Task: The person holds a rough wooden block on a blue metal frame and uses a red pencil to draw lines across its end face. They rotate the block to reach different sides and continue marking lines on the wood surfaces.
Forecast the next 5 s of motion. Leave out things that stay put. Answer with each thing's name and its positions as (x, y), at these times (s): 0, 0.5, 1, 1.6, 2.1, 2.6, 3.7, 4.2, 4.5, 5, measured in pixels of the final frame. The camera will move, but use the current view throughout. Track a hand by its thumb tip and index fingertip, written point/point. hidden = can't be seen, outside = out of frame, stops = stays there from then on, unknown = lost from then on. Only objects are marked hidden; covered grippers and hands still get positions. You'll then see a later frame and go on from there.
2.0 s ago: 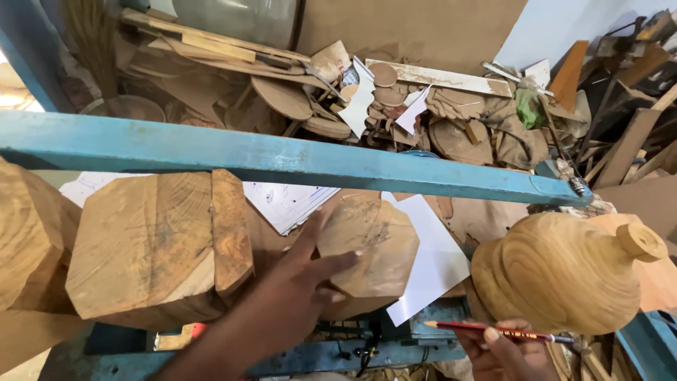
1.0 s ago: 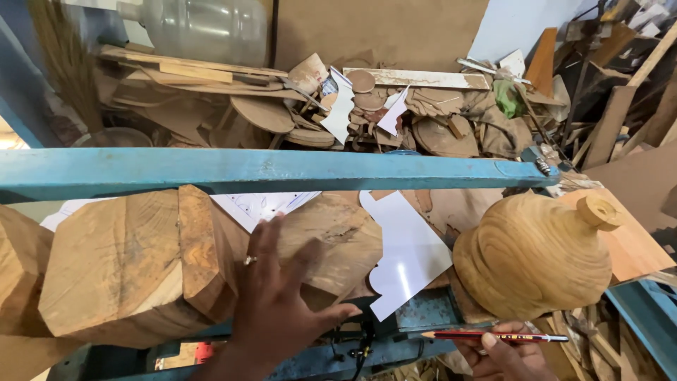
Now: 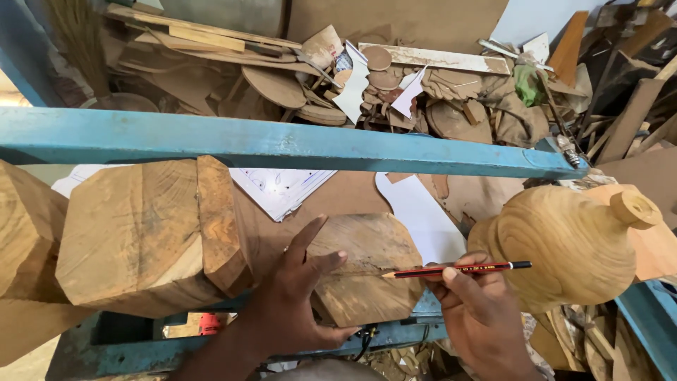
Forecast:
small octagonal wooden block: (363, 269) (364, 275) (364, 277) (363, 277) (365, 276) (366, 276) (368, 280) stops
red pencil: (457, 270) (459, 280) (462, 279) (462, 282) (463, 283) (464, 289) (459, 271) (464, 281) (462, 282) (466, 286)
left hand: (349, 335)/(342, 256) (351, 342)/(342, 260) (351, 344)/(341, 265) (351, 345)/(340, 264) (351, 343)/(341, 264) (352, 342)/(342, 261) (351, 345)/(345, 268) stops
right hand: (454, 273)/(460, 268) (451, 284)/(459, 273) (453, 285)/(461, 278) (454, 286)/(461, 275) (452, 289)/(461, 277) (453, 292)/(460, 284) (449, 275)/(457, 271) (453, 284)/(463, 276) (450, 282)/(460, 278) (455, 289)/(466, 283)

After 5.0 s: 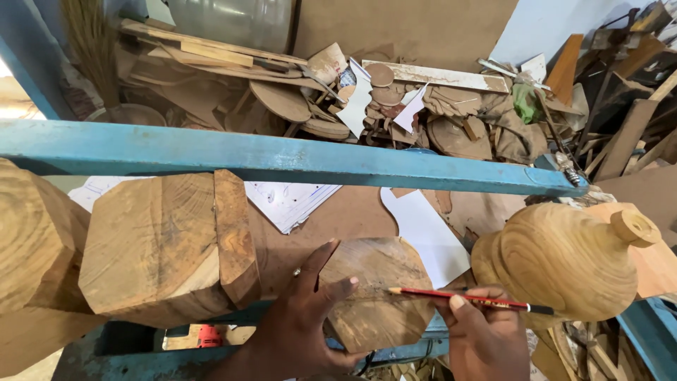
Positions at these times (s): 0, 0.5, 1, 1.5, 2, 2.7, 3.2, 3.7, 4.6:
small octagonal wooden block: (377, 294) (374, 293) (374, 294) (368, 278) (357, 265) (386, 271) (416, 270) (405, 266) (397, 267)
red pencil: (471, 300) (467, 305) (465, 301) (486, 308) outside outside outside outside outside
left hand: (361, 358)/(351, 284) (360, 358)/(350, 283) (361, 357)/(350, 284) (355, 342)/(345, 263) (339, 319)/(333, 247) (376, 316)/(363, 254) (444, 323)/(431, 252) (430, 303)/(426, 277) (422, 335)/(408, 253)
right hand: (460, 302)/(471, 296) (457, 308)/(469, 302) (453, 302)/(461, 299) (475, 312)/(487, 302) outside/(483, 378) outside outside outside outside

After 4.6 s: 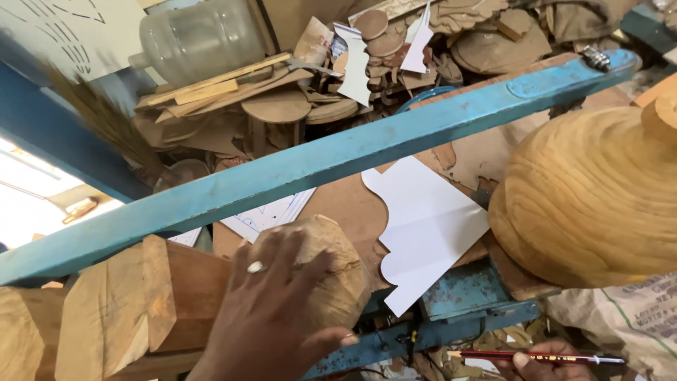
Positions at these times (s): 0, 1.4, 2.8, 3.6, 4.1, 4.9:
small octagonal wooden block: (312, 275) (332, 308) (308, 285) (297, 275) (294, 286) (288, 288)
red pencil: (536, 357) outside (576, 358) (398, 254) (407, 261) (403, 264)
left hand: (351, 339)/(328, 254) (368, 357)/(341, 288) (333, 346)/(306, 270) (307, 332)/(261, 265) (316, 342)/(253, 276) (312, 346)/(246, 280)
right hand: (521, 357)/(536, 352) outside (556, 358)/(558, 360) (390, 257)/(399, 253) (397, 267)/(409, 259) (390, 270)/(402, 262)

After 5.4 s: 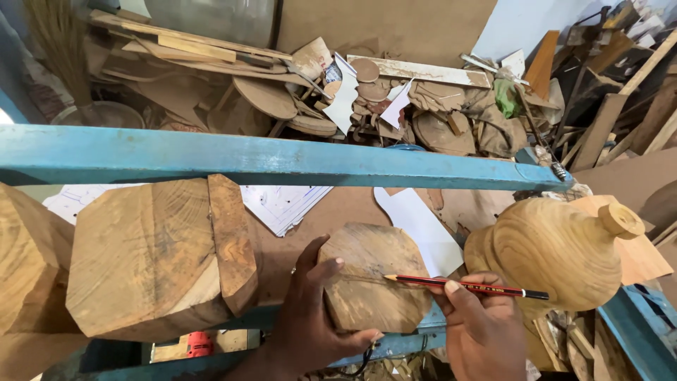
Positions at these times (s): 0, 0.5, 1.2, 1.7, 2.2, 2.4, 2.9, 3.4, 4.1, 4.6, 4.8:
small octagonal wooden block: (374, 278) (374, 282) (370, 303) (356, 300) (371, 297) (376, 298) (382, 285) (378, 280) stops
red pencil: (467, 286) (470, 294) (515, 323) (505, 362) (487, 350) (484, 343) (486, 330) (455, 322) (448, 317) stops
left hand: (376, 335)/(335, 261) (375, 340)/(335, 264) (369, 364)/(336, 291) (358, 365)/(324, 291) (376, 364)/(342, 289) (378, 370)/(348, 291) (381, 356)/(349, 276) (379, 353)/(347, 274) stops
right hand: (457, 288)/(467, 281) (459, 295)/(469, 289) (512, 321)/(515, 321) (509, 354)/(492, 347) (475, 343)/(463, 331) (468, 342)/(457, 319) (448, 321)/(447, 312) (427, 310)/(429, 301) (425, 311)/(426, 299) (428, 309)/(431, 301) (427, 308)/(431, 296)

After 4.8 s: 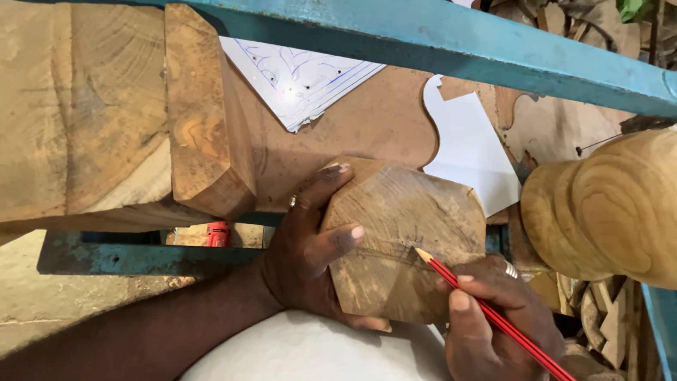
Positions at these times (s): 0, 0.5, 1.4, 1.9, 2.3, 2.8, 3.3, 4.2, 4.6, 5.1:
small octagonal wooden block: (403, 241) (403, 241) (397, 245) (399, 245) (400, 253) (398, 242) (404, 203) (411, 257) (398, 265) (387, 217)
red pencil: (493, 315) (485, 322) (475, 328) (478, 332) (510, 358) (615, 360) (547, 371) (611, 376) stops
left hand: (382, 332)/(355, 228) (380, 333)/(354, 234) (376, 337)/(347, 234) (376, 337)/(349, 235) (377, 339)/(349, 240) (379, 313)/(341, 205) (371, 267)/(342, 131) (384, 328)/(347, 193) (384, 349)/(320, 198) (336, 211)/(328, 234)
right hand: (465, 293)/(476, 278) (454, 300)/(462, 287) (452, 306)/(454, 298) (464, 299)/(467, 290) (470, 315)/(469, 299) (568, 293)/(561, 282) (467, 262)/(479, 211) (496, 232)/(450, 216) (472, 228)/(418, 237) (459, 235)/(405, 258)

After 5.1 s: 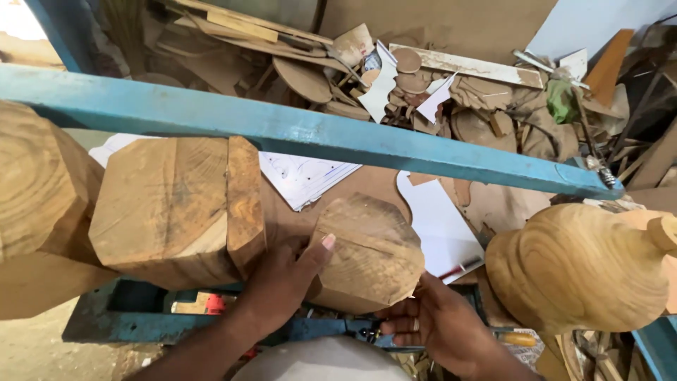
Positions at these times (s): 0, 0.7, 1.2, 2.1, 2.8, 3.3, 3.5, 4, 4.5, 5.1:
small octagonal wooden block: (365, 254) (364, 254) (364, 261) (361, 265) (358, 269) (356, 271) (356, 270) (358, 269) (358, 252) (370, 226)
red pencil: (457, 270) (447, 291) (477, 271) (442, 251) (437, 263) (434, 266) (435, 265) (436, 263) (436, 255) (486, 280)
left hand: (329, 243)/(324, 266) (339, 269)/(318, 222) (337, 277)/(316, 232) (334, 283)/(314, 233) (333, 289)/(312, 234) (331, 292)/(310, 235) (330, 290)/(309, 235) (332, 289)/(311, 233) (327, 257)/(314, 216) (352, 208)/(331, 184)
right hand: (419, 267)/(384, 291) (424, 277)/(424, 248) (469, 266)/(445, 252) (442, 263)/(431, 257) (435, 276)/(432, 269) (435, 277)/(429, 271) (435, 273)/(429, 266) (434, 269)/(429, 264) (443, 258)/(438, 255) (492, 280)/(481, 277)

